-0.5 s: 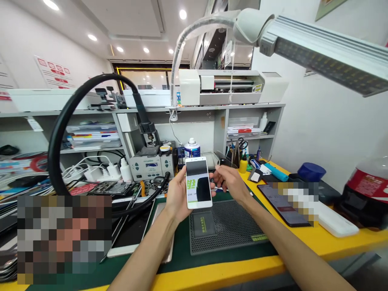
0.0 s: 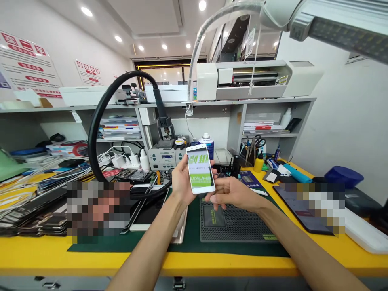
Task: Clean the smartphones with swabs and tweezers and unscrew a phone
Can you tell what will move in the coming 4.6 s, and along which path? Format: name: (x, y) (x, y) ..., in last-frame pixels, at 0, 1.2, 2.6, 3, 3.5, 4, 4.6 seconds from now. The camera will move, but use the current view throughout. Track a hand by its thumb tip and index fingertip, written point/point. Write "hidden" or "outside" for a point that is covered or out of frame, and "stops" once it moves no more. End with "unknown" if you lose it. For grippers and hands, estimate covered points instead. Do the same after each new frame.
right hand: (211, 200)/(205, 198) (209, 190)/(207, 199) stops

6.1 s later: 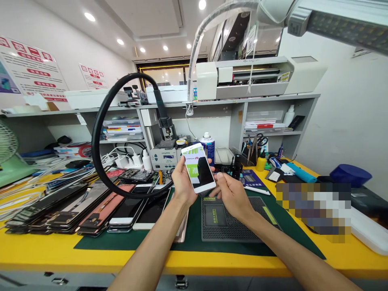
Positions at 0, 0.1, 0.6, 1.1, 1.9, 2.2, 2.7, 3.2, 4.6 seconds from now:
white smartphone: (199, 168) (199, 168) (199, 168) (207, 171) stops
left hand: (186, 156)/(204, 152) (186, 156)/(204, 153) (186, 156)/(204, 152) (194, 159)/(215, 159) (195, 159)/(214, 159) (196, 160)/(216, 161) (197, 161)/(216, 160) (197, 162)/(215, 160) (193, 160)/(212, 159)
right hand: (217, 174)/(212, 186) (219, 172)/(214, 181) (208, 182)/(215, 185) (201, 188)/(211, 177) (214, 177)/(216, 193) (210, 182)/(216, 194) (209, 183)/(214, 192) (208, 184)/(214, 192) (222, 170)/(218, 195)

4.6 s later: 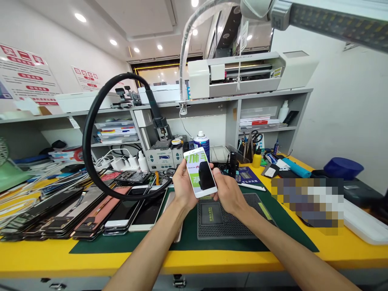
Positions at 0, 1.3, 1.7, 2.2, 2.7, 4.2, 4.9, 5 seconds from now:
right hand: (215, 168)/(213, 193) (212, 170)/(210, 194) (196, 185)/(203, 176) (210, 171)/(212, 194) (199, 183)/(204, 181) (212, 170)/(209, 190) (204, 174)/(205, 182) (209, 170)/(210, 188)

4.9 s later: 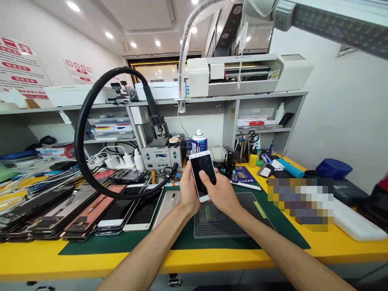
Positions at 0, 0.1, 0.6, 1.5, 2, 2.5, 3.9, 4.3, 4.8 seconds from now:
white smartphone: (204, 175) (202, 176) (204, 177) (204, 178) (209, 182) (210, 181) (213, 183) stops
left hand: (192, 161)/(207, 157) (191, 160)/(211, 160) (192, 161)/(211, 162) (193, 161)/(210, 161) (197, 163)/(210, 161) (199, 163)/(214, 161) (198, 164)/(216, 164) (201, 167)/(209, 161) (199, 164)/(218, 164)
right hand: (202, 173)/(202, 181) (207, 169)/(207, 187) (202, 171)/(203, 187) (214, 164)/(212, 190) (200, 176)/(209, 171) (211, 167)/(212, 174) (210, 167)/(212, 173) (206, 167)/(212, 168) (223, 160)/(221, 178)

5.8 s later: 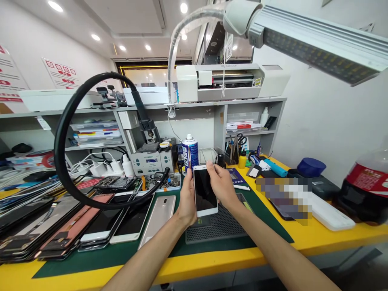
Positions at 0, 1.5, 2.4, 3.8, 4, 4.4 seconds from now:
white smartphone: (206, 190) (184, 178) (180, 175) (197, 191) (198, 192) (204, 178)
left hand: (193, 170)/(208, 167) (170, 161)/(191, 162) (162, 161)/(183, 162) (195, 170)/(207, 171) (204, 176)/(208, 170) (208, 181)/(210, 167)
right hand: (209, 161)/(210, 178) (189, 184)/(200, 200) (182, 191)/(197, 194) (203, 170)/(199, 162) (205, 165)/(199, 163) (209, 166)/(200, 165)

